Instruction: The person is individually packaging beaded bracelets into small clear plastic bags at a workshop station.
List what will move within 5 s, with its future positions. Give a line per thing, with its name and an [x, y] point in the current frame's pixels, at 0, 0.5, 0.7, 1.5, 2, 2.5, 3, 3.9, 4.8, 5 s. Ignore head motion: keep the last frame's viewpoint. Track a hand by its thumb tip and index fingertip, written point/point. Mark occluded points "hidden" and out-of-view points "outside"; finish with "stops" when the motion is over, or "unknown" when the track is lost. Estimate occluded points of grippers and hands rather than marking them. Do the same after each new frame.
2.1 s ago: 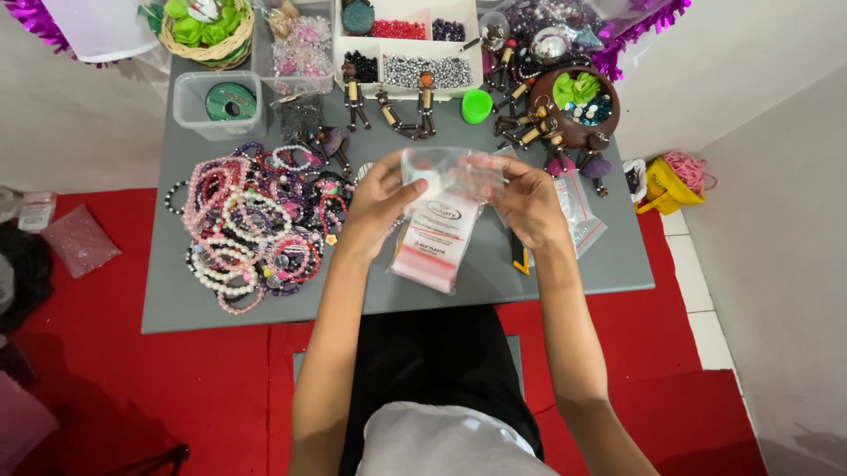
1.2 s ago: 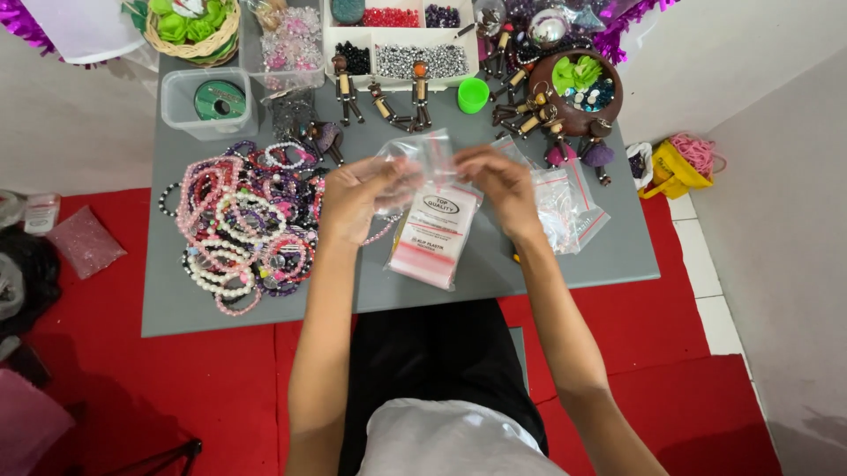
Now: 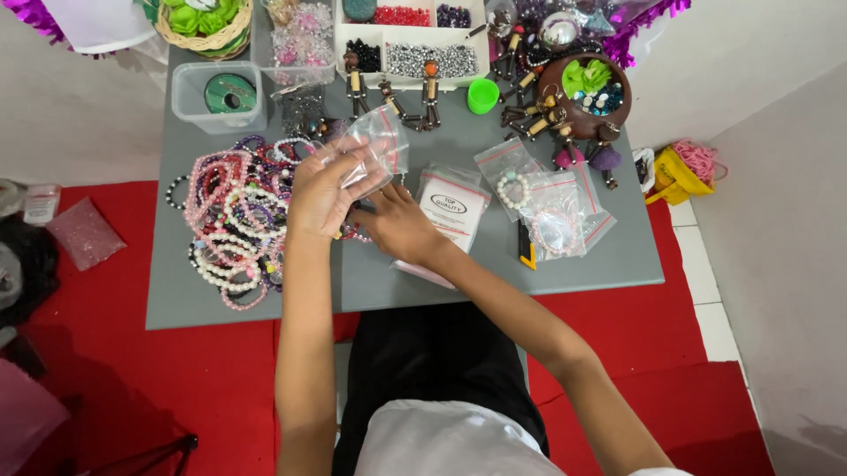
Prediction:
clear zip bag with red stripe: [367, 151] [375, 158] [389, 164] [415, 175] [422, 176] [418, 169] [425, 173] [440, 187] stops
red bracelet with yellow flower: [355, 225] [426, 192] [473, 176] [472, 180] [463, 175] [453, 171] [450, 174] [454, 189] [442, 194] [436, 192]
left hand: [365, 151]/[363, 145] [380, 158]/[373, 147] [396, 160]/[388, 151] [430, 179]/[417, 164] [434, 179]/[417, 161] [432, 168]/[412, 156] [438, 173]/[416, 154] [424, 168]/[421, 170] [434, 172]/[437, 173] [431, 179]/[430, 173]
right hand: [369, 225]/[353, 217] [432, 172]/[428, 171] [462, 153]/[463, 153] [459, 161]/[462, 153] [461, 168]/[465, 134] [476, 177]/[477, 157] [473, 170]/[476, 155] [470, 179]/[473, 166] [461, 191]/[463, 177] [464, 186]/[464, 175]

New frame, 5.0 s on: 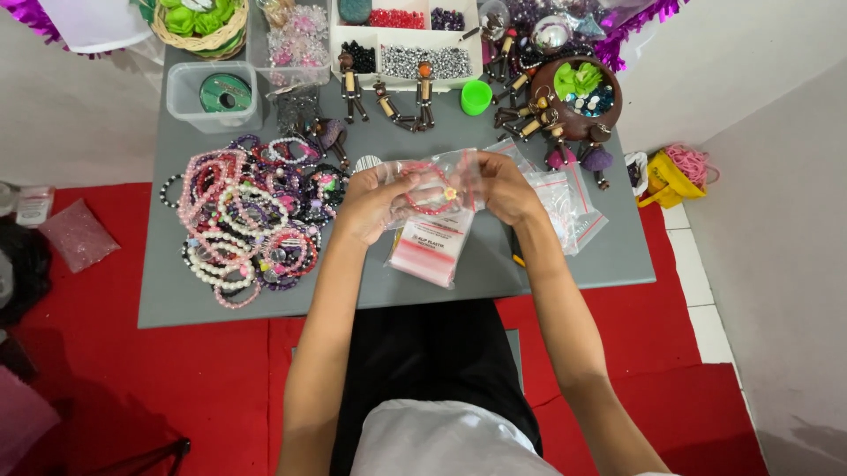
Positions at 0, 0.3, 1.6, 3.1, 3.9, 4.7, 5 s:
left hand: [422, 177]/[422, 172] [414, 166]/[412, 163] [438, 168]/[435, 168] [439, 171]/[439, 167] [435, 167]/[429, 162] [440, 172]/[430, 166] [433, 172]/[423, 167]
right hand: [455, 185]/[455, 174] [455, 179]/[456, 168] [449, 172]/[448, 167] [446, 176]/[448, 168] [457, 169]/[459, 166] [446, 168]/[449, 168] [461, 170]/[467, 166]

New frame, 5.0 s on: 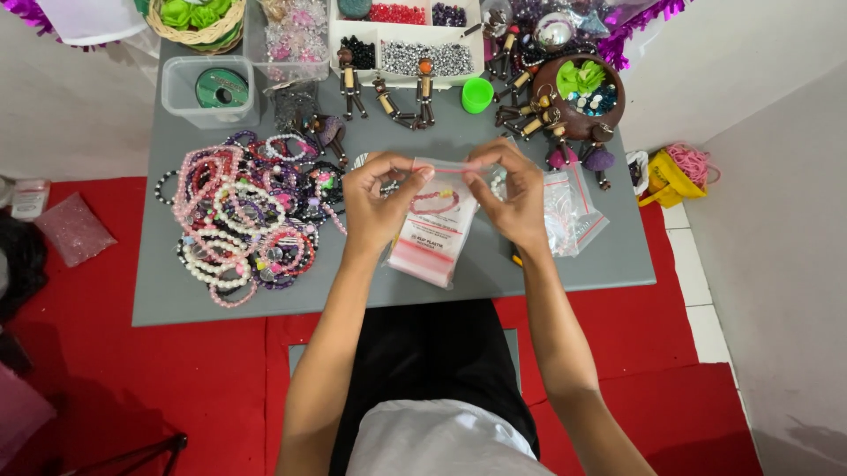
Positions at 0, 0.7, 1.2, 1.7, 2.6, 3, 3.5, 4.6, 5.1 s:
clear zip bag with red stripe: [442, 190] [440, 185] [442, 184] [434, 193] [458, 182] [448, 188] [435, 198] [505, 181] [516, 186]
red bracelet with yellow flower: [435, 200] [433, 194] [434, 190] [430, 199] [449, 197] [427, 189] [419, 192] [509, 202] [515, 203]
left hand: [434, 174]/[424, 168] [431, 169]/[421, 166] [427, 169]/[418, 168] [424, 163]/[415, 164] [425, 218]/[425, 201] [409, 182]/[402, 169] [406, 171]/[391, 150] [355, 193]/[351, 181] [339, 194]/[341, 184]
right hand: [463, 171]/[468, 168] [470, 167]/[475, 167] [477, 162]/[482, 160] [443, 185]/[446, 174] [484, 171]/[490, 163] [487, 192]/[484, 187] [471, 225]/[471, 220] [526, 162]/[520, 146] [510, 165]/[503, 160]

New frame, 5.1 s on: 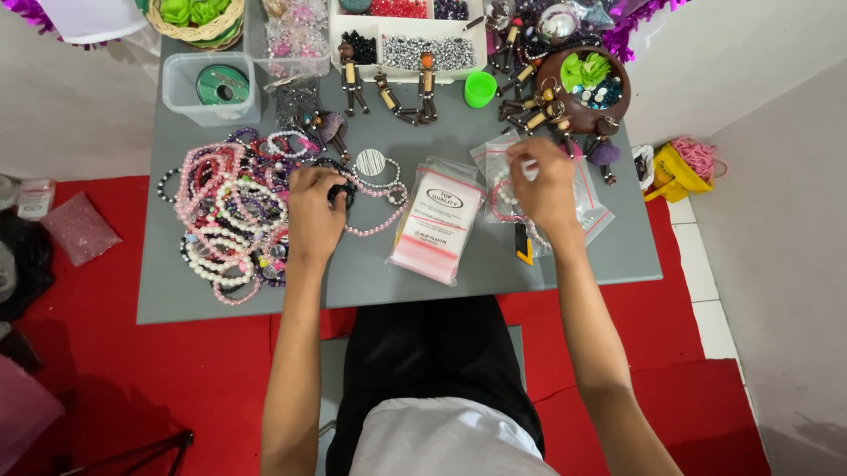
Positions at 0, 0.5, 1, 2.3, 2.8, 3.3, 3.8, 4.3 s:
clear zip bag with red stripe: hidden hidden hidden [451, 165] [432, 199] [430, 187] [431, 177] [430, 178]
left hand: [341, 192]/[342, 182] [354, 191]/[353, 176] [373, 187]/[370, 179] [420, 189]/[414, 179] [420, 192]/[410, 188] [437, 198]/[423, 191] [432, 193]/[422, 184] [435, 195]/[429, 186]
right hand: [513, 162]/[506, 157] [461, 187]/[453, 181] [464, 173]/[464, 162] [487, 162]/[503, 143] [442, 202]/[444, 189] [430, 208]/[433, 196] stops

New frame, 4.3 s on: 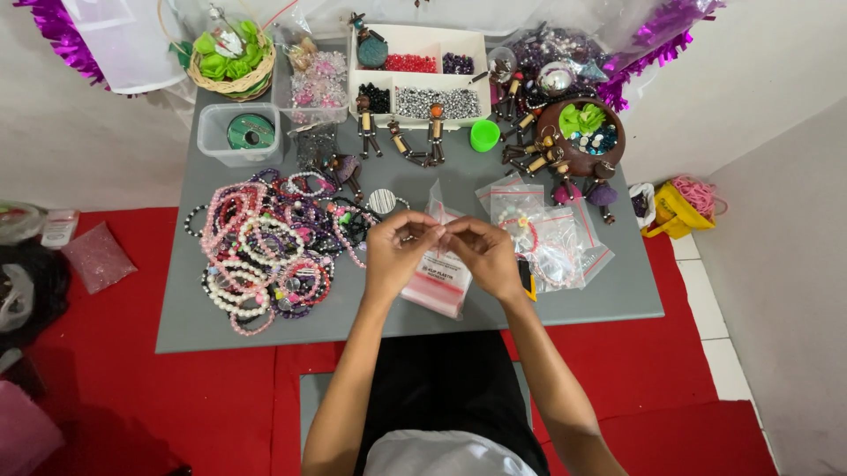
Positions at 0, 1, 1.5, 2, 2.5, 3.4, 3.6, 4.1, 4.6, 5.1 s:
clear zip bag with red stripe: [438, 214] [447, 215] [451, 226] [448, 225] [452, 225] [450, 226] [454, 229] [448, 246] stops
purple beaded bracelet: hidden hidden hidden hidden hidden [371, 223] [396, 214] [435, 210] [440, 214] [458, 216]
left hand: [443, 230]/[437, 221] [462, 239]/[454, 251] [429, 239]/[428, 206] [442, 242]/[428, 241] [332, 242]/[324, 239] [352, 206]/[369, 206] [383, 216]/[400, 191] [444, 243]/[439, 190] [447, 245]/[446, 200] [446, 237]/[445, 208]
right hand: [441, 239]/[441, 232] [465, 223]/[453, 214] [471, 250]/[463, 208] [475, 222]/[470, 207] [470, 227]/[465, 213] [490, 210]/[458, 205] [478, 219]/[457, 216] [447, 239]/[443, 237] [450, 222]/[446, 201] [481, 198]/[475, 205]

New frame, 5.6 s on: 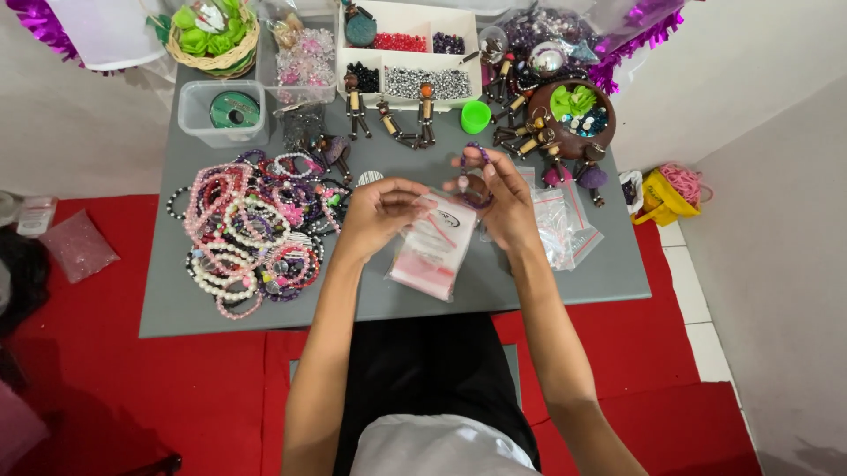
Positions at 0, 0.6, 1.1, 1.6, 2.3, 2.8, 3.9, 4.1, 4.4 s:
purple beaded bracelet: [474, 175] [482, 201] [486, 206] [472, 223] [461, 212] [457, 212] [449, 214] stops
left hand: [428, 214]/[428, 189] [429, 218]/[421, 183] [434, 207]/[431, 188] [442, 215]/[440, 197] [447, 219]/[439, 199] [446, 212]/[439, 195] [442, 204]/[437, 185] stops
right hand: [485, 168]/[468, 154] [481, 207]/[465, 192] [487, 205]/[474, 191] [471, 220]/[464, 203] [468, 203]/[464, 180] [481, 193]/[466, 179] [471, 213]/[467, 204] [468, 214]/[463, 207] [477, 208]/[466, 205]

